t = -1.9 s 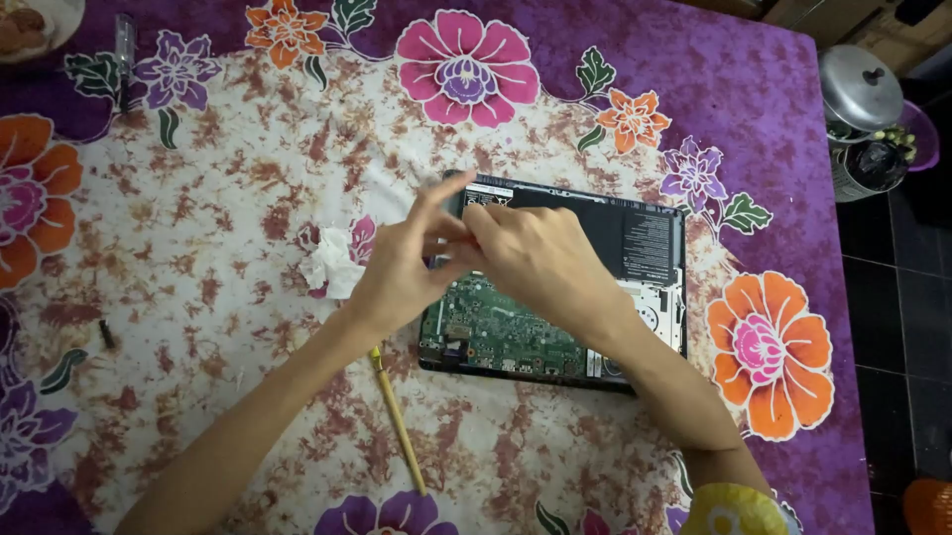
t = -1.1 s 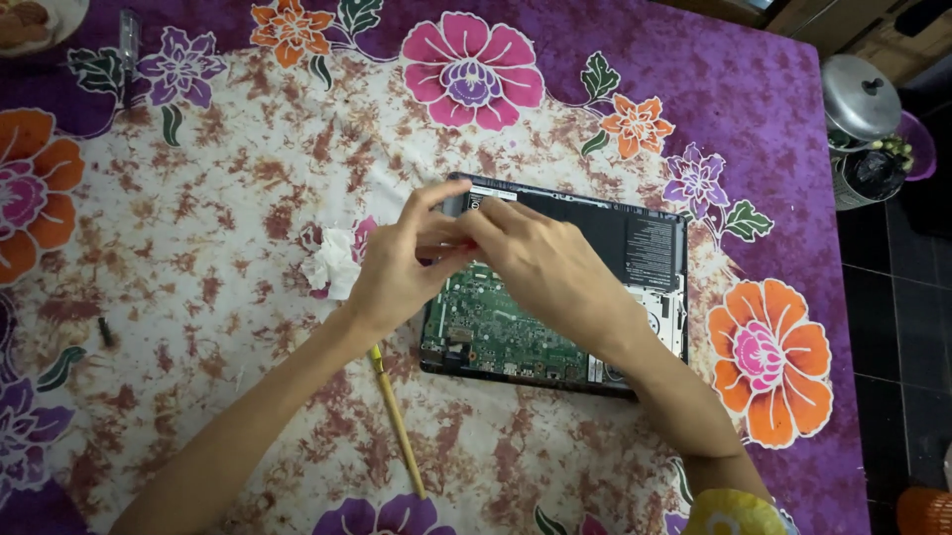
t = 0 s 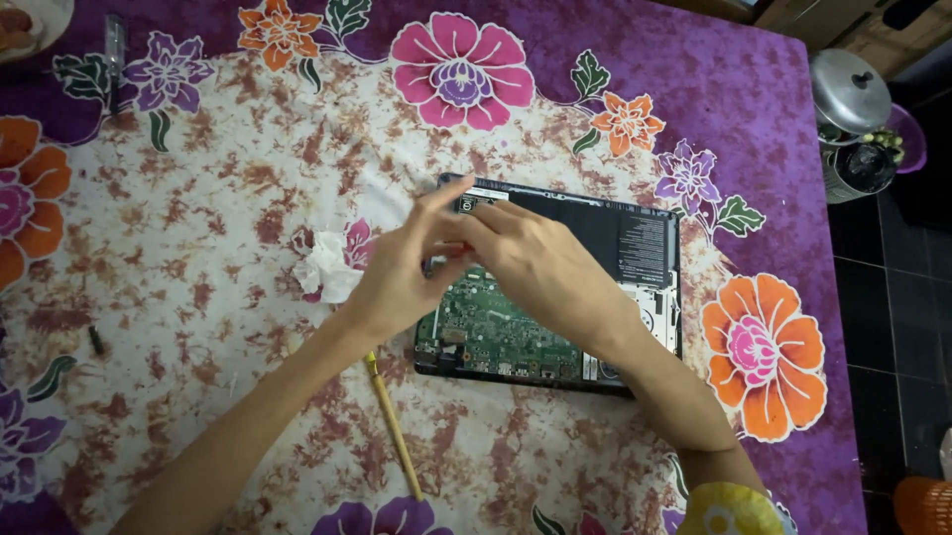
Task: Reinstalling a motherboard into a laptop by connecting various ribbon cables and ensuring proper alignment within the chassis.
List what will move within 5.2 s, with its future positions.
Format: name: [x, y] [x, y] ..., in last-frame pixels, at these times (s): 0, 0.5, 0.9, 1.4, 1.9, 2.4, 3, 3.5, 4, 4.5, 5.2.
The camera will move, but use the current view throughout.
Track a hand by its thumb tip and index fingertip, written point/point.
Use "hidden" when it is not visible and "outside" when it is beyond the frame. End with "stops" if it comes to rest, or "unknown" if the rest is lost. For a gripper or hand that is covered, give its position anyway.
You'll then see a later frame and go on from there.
red-handled screwdriver: [457, 250] [455, 252] [447, 253] [466, 254] [453, 252] [466, 261] [539, 258] [655, 319] [672, 334] [654, 324] [647, 330]
left hand: [472, 258]/[468, 180] [469, 265]/[469, 189] [467, 257]/[459, 180] [475, 263]/[463, 183] [469, 261]/[461, 177] [476, 268]/[471, 199] [504, 266]/[514, 197] [595, 319]/[611, 306] [612, 339]/[631, 322] [591, 324]/[605, 317] [618, 345]/[613, 319]
right hand: [458, 247]/[464, 253] [459, 259]/[471, 257] [465, 258]/[469, 257] [475, 262]/[480, 261] [463, 256]/[468, 256] [471, 264]/[482, 258] [550, 255]/[544, 244] [698, 320]/[674, 304] [712, 336]/[686, 318] [680, 338]/[666, 311] [659, 363]/[664, 331]

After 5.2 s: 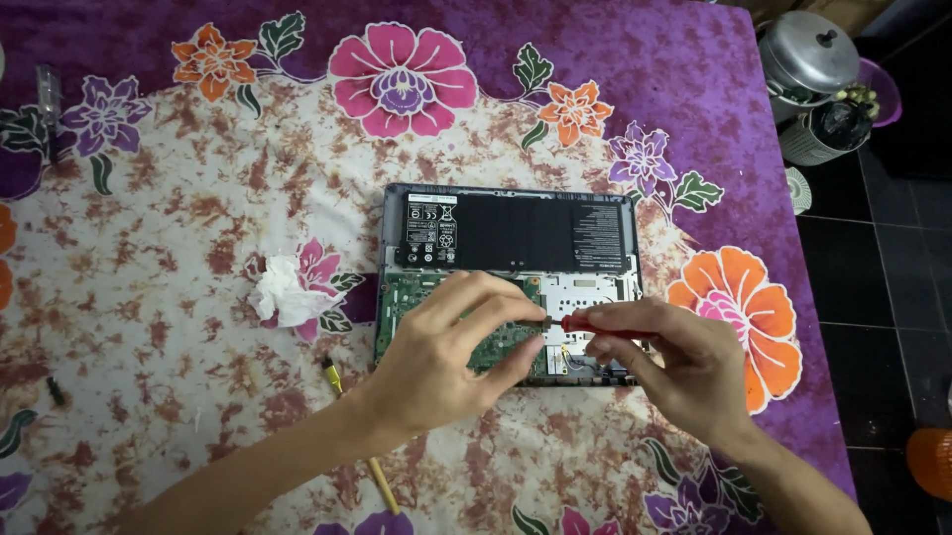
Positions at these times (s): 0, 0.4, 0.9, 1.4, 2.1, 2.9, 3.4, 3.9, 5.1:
red-handled screwdriver: [574, 322] [581, 316] [583, 294] [599, 287] [575, 312] [576, 317] [577, 312] [570, 308] [372, 352]
left hand: [544, 342]/[538, 316] [550, 323]/[550, 311] [547, 289]/[534, 285] [503, 265]/[495, 264] [495, 280]/[511, 263] [508, 275]/[517, 259] [505, 270]/[506, 256] [502, 258]/[504, 244] [391, 346]/[433, 256]
right hand: [592, 354]/[593, 321] [593, 343]/[601, 314] [588, 322]/[596, 294] [620, 306]/[621, 291] [594, 335]/[594, 316] [595, 334]/[588, 325] [597, 327]/[591, 324] [595, 341]/[590, 333] [383, 358]/[381, 348]

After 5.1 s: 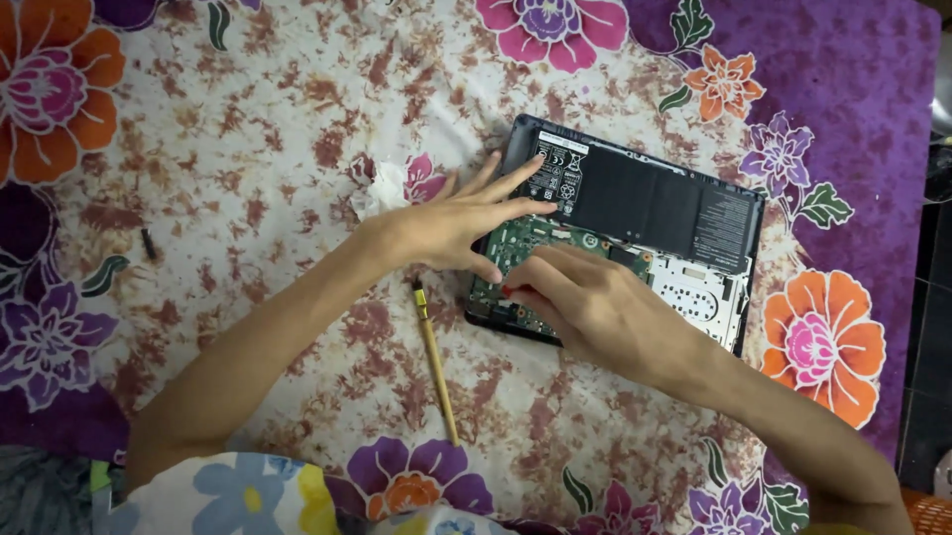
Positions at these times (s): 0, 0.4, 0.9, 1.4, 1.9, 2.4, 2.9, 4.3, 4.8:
left hand: [490, 286]/[556, 205] [489, 288]/[556, 205] [484, 285]/[556, 206] [517, 317]/[504, 258] [504, 292]/[499, 246] [487, 293]/[462, 246] [502, 302]/[470, 249] [509, 314]/[510, 231] [510, 298]/[510, 233]
right hand: [514, 299]/[518, 288] [509, 297]/[516, 294] [495, 295]/[511, 303] [513, 257]/[518, 269] [541, 286]/[517, 280] [529, 273]/[517, 285] [552, 294]/[490, 286] [527, 307]/[531, 301] [523, 301]/[528, 292]

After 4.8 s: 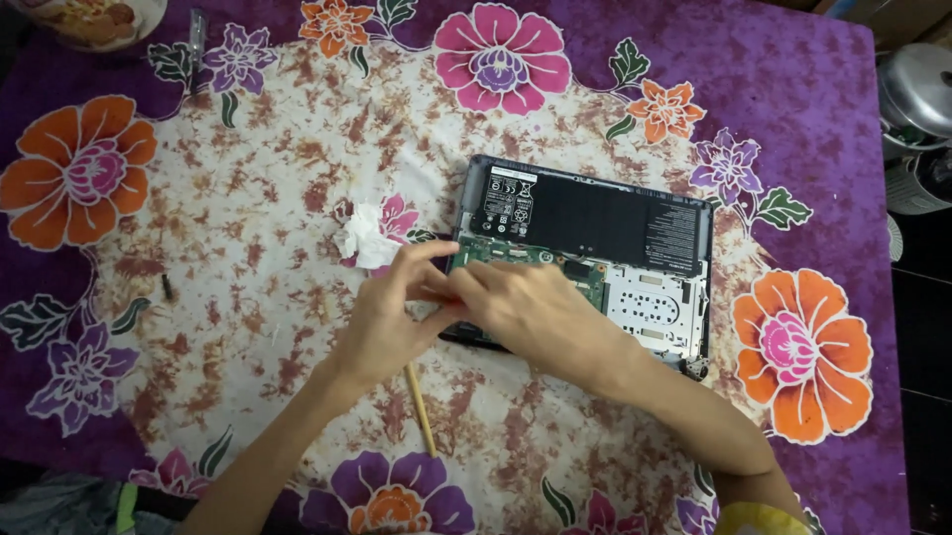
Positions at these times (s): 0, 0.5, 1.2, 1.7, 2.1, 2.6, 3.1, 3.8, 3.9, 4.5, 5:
red-handled screwdriver: [452, 303] hidden hidden [500, 285] [599, 298] [626, 301] [630, 310] [619, 268] [615, 266] [606, 276] [606, 291]
left hand: [463, 306]/[452, 247] [463, 318]/[454, 243] [456, 330]/[470, 257] [464, 293]/[473, 234] [525, 318]/[537, 300] [559, 306]/[569, 297] [566, 311]/[576, 302] [564, 264]/[575, 264] [563, 263]/[570, 267] [552, 274]/[556, 279] [533, 281]/[547, 272]
right hand: [465, 303]/[470, 296] [461, 311]/[472, 308] [466, 304]/[462, 301] [520, 272]/[509, 264] [638, 278]/[618, 278] [649, 313]/[649, 290] [647, 328]/[657, 301] [625, 280]/[633, 263] [623, 278]/[628, 263] [617, 285]/[621, 272] [615, 304]/[620, 285]

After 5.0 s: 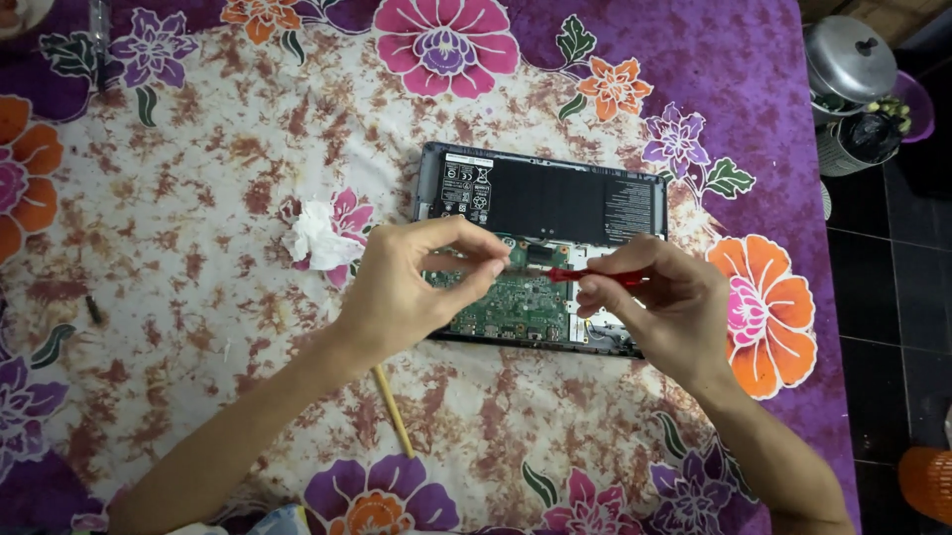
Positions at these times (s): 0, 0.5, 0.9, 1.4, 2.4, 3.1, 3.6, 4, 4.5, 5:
red-handled screwdriver: [568, 275] [573, 270] [586, 266] [575, 277] [590, 270] [590, 274] [606, 290] [621, 310] [619, 310] [642, 327]
left hand: [495, 272]/[508, 261] [512, 271]/[518, 261] [529, 260]/[535, 258] [517, 254]/[521, 245] [454, 252]/[468, 237] [478, 273]/[482, 266] [492, 280]/[499, 278] [535, 296]/[540, 289] [545, 296]/[549, 293] [542, 297]/[547, 299]
right hand: [578, 287]/[582, 268] [590, 282]/[597, 264] [601, 280]/[610, 262] [596, 292]/[595, 294] [606, 266]/[599, 265] [601, 273]/[595, 270] [620, 295]/[613, 290] [634, 321]/[630, 317] [630, 319]/[630, 311] [649, 329]/[653, 321]

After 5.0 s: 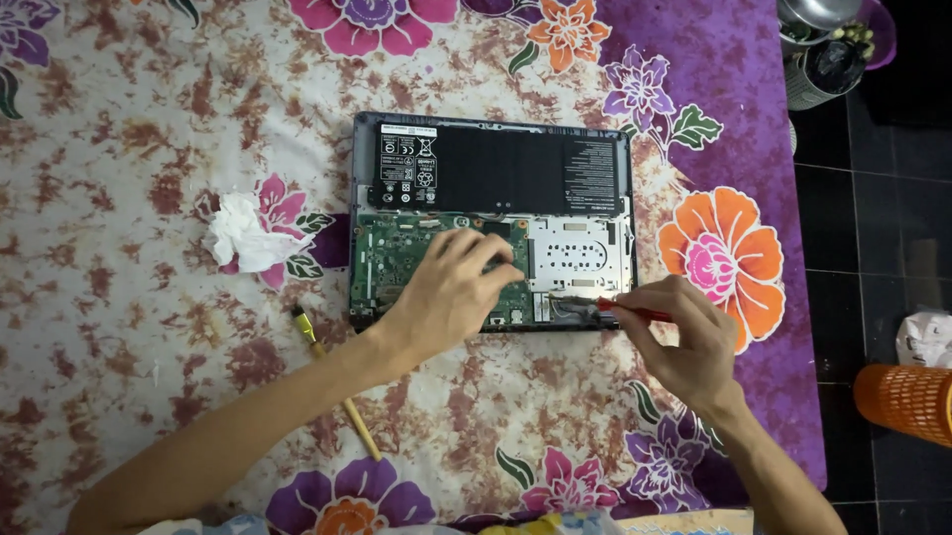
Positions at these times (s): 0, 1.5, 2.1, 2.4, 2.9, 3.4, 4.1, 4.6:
red-handled screwdriver: [607, 303] [578, 283] [532, 262] [532, 267] [541, 265] [541, 270] [560, 265] [552, 271]
left hand: [501, 277]/[506, 279] [500, 283]/[514, 276] [546, 264]/[555, 258] [552, 275]/[552, 265] [554, 277]/[551, 270] [555, 283]/[553, 276] [557, 294]/[556, 277] [558, 284]/[555, 277]
right hand: [614, 305]/[618, 296] [564, 277]/[567, 276] [542, 259]/[542, 261] [555, 259]/[555, 276] [566, 254]/[570, 271] [553, 267]/[573, 281] [557, 272]/[577, 278] [561, 278]/[569, 286]

